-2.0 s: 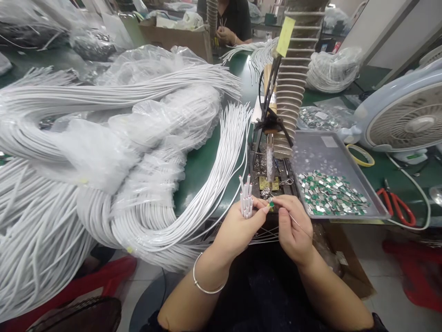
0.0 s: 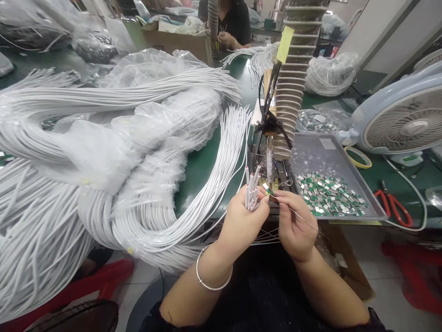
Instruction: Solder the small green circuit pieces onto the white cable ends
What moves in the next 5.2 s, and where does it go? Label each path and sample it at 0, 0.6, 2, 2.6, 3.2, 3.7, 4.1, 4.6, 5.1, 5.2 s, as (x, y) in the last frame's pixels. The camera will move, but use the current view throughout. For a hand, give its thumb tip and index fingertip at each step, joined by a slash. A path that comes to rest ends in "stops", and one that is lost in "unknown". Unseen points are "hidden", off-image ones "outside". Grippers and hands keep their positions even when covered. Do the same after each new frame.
bunch of white cables: (251, 196) (251, 214) (251, 214) (246, 208) (249, 208) (248, 209) (248, 204) (249, 201) stops
thin solder wire: (297, 214) (297, 225) (337, 196) (310, 222) (301, 219) (299, 222) (299, 225) (297, 225) (296, 221) (296, 221)
small green circuit piece: (268, 189) (272, 211) hidden hidden hidden hidden hidden hidden hidden hidden
small green circuit piece: hidden hidden hidden (280, 207) (273, 205) (271, 205) (270, 204) (272, 199) (274, 196) (274, 196)
left hand: (267, 198)/(265, 201) (268, 212)/(269, 224) (270, 225)/(267, 222) (264, 207)/(266, 213) (271, 209)/(265, 218) (268, 210)/(264, 218) (268, 208)/(262, 215) (269, 203)/(268, 203) (269, 199)/(269, 199) (270, 199)/(269, 198)
right hand: (281, 206)/(274, 201) (282, 216)/(273, 211) (316, 187)/(313, 187) (288, 213)/(285, 211) (278, 211)/(276, 208) (277, 213)/(274, 210) (290, 220)/(289, 202) (283, 214)/(275, 207) (282, 210)/(276, 202) (282, 210)/(276, 202)

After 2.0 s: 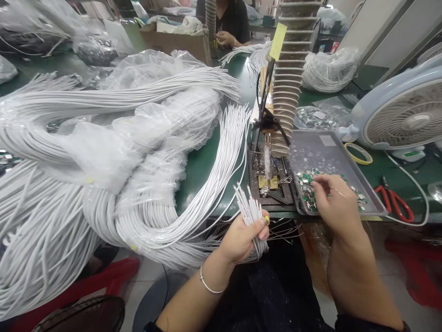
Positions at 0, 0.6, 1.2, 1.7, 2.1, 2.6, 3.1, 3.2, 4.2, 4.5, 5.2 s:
bunch of white cables: (250, 210) (245, 205) (248, 205) (247, 206) (247, 201) (248, 198) stops
thin solder wire: (336, 192) (308, 218) (300, 215) (298, 218) (298, 221) (295, 221) (294, 217) stops
small green circuit piece: hidden (279, 203) (272, 202) (270, 202) (269, 200) (271, 195) stops
left hand: (269, 221)/(267, 218) (263, 204)/(266, 210) (270, 206)/(264, 215) (267, 207)/(263, 214) (267, 205)/(261, 212) (268, 200)/(267, 199) (268, 196)/(267, 195) (268, 196)/(267, 194) (268, 199)/(261, 205) stops
right hand: (315, 183)/(312, 183) (287, 209)/(284, 208) (277, 208)/(275, 205) (276, 209)/(273, 207) (289, 216)/(288, 198) (282, 210)/(274, 203) (281, 206)/(274, 198) stops

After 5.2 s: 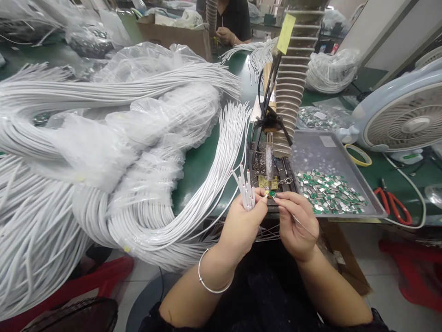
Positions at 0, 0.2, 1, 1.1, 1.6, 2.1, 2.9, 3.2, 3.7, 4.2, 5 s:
bunch of white cables: (247, 196) (247, 196) (246, 195) (246, 195) (246, 196) (246, 195) (247, 193) (246, 195) (245, 198) (249, 206) (248, 201)
small green circuit piece: (273, 194) (273, 194) (272, 194) (272, 194) (272, 194) (273, 194) (273, 192) (271, 195) (270, 197) (273, 209) (268, 196)
left hand: (268, 198)/(263, 205) (268, 199)/(263, 206) (267, 200)/(261, 208) (267, 200)/(261, 208) (268, 201)/(262, 208) (268, 200)/(261, 207) (269, 196)/(262, 203) (268, 199)/(260, 207) (265, 200)/(261, 209) (269, 209)/(269, 212) (266, 204)/(265, 205)
right hand: (282, 208)/(274, 201) (282, 207)/(274, 201) (282, 207)/(274, 201) (282, 207)/(274, 201) (282, 207)/(274, 201) (281, 207)/(274, 201) (282, 207)/(275, 199) (280, 208)/(273, 201) (286, 214)/(278, 206) (279, 213)/(276, 211) (286, 208)/(277, 204)

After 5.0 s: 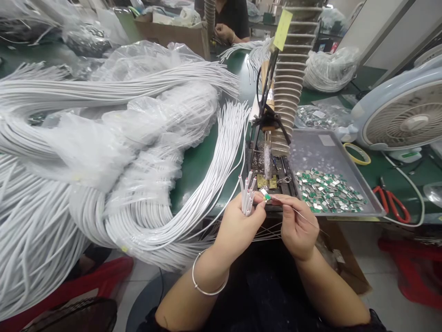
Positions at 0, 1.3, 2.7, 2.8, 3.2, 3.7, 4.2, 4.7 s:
bunch of white cables: (247, 200) (247, 191) (244, 193) (244, 193) (244, 190) (244, 190) (245, 196) (230, 201)
thin solder wire: (300, 215) (295, 211) (294, 212) (294, 211) (294, 209) (294, 209) (295, 215) (310, 229)
small green circuit piece: (266, 196) (266, 186) (269, 195) (269, 195) (269, 192) (269, 193) (268, 198) (284, 216)
left hand: (264, 203)/(264, 204) (265, 194)/(265, 195) (266, 195)/(265, 203) (265, 194)/(265, 202) (264, 192)/(264, 199) (263, 191)/(263, 197) (264, 198)/(263, 203) (248, 197)/(254, 207)
right hand: (284, 207)/(276, 203) (278, 201)/(270, 197) (279, 203)/(272, 200) (279, 203)/(272, 199) (278, 200)/(271, 196) (277, 199)/(270, 195) (279, 204)/(270, 201) (291, 221)/(283, 217)

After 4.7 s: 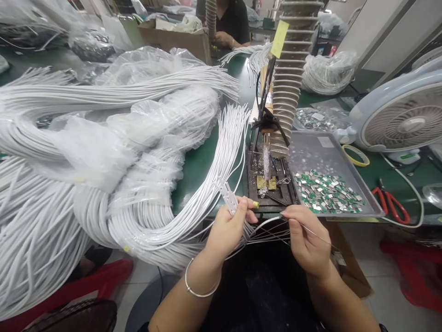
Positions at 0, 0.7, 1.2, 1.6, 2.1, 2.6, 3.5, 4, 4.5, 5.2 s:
bunch of white cables: (231, 202) (240, 206) (240, 206) (240, 206) (242, 207) (245, 206) (248, 208) (246, 203) (248, 198) (250, 195)
thin solder wire: (309, 230) (332, 204) (332, 195) (331, 196) (331, 195) (305, 209) (297, 212) (297, 217) (294, 220) (292, 218)
small green circuit piece: hidden hidden hidden hidden hidden (278, 203) (270, 201) (268, 200) (270, 195) (271, 191)
left hand: (248, 198)/(254, 207) (261, 210)/(256, 213) (259, 207)/(260, 215) (259, 206)/(255, 217) (263, 206)/(258, 215) (263, 205)/(262, 213) (266, 208)/(265, 215) (262, 204)/(259, 212) (265, 200)/(261, 206) (265, 196)/(265, 196)
right hand: (291, 221)/(283, 218) (306, 196)/(302, 191) (306, 191)/(300, 190) (303, 193)/(299, 190) (310, 193)/(301, 184) (283, 204)/(283, 202) (275, 203)/(273, 207) (288, 213)/(281, 195) (281, 210)/(273, 203) (279, 206)/(271, 198)

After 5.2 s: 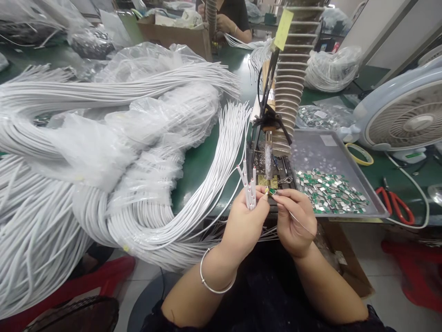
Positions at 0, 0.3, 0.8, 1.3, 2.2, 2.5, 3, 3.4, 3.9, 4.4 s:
bunch of white cables: (251, 195) (251, 194) (250, 194) (246, 202) (248, 203) (249, 199) (250, 194) (250, 193) (250, 195) (253, 206)
thin solder wire: (294, 219) (294, 218) (293, 218) (296, 220) (298, 215) (297, 215) (294, 212) (293, 210) (293, 211) (295, 218)
small green circuit piece: (273, 191) (273, 191) (273, 191) (270, 200) (269, 198) (267, 193) (267, 187) (266, 186) (266, 188) (269, 201)
left hand: (266, 196)/(266, 196) (267, 196)/(265, 197) (266, 196)/(263, 201) (266, 203)/(262, 210) (268, 207)/(266, 211) (267, 202)/(265, 206) (265, 198)/(264, 200) (266, 196)/(265, 200) (265, 198)/(263, 201) (268, 207)/(268, 214)
right hand: (281, 206)/(273, 198) (280, 204)/(272, 196) (279, 204)/(271, 196) (287, 209)/(278, 198) (286, 209)/(281, 195) (283, 207)/(275, 203) (281, 203)/(272, 198) (281, 201)/(272, 197) (279, 202)/(271, 198) (281, 209)/(272, 206)

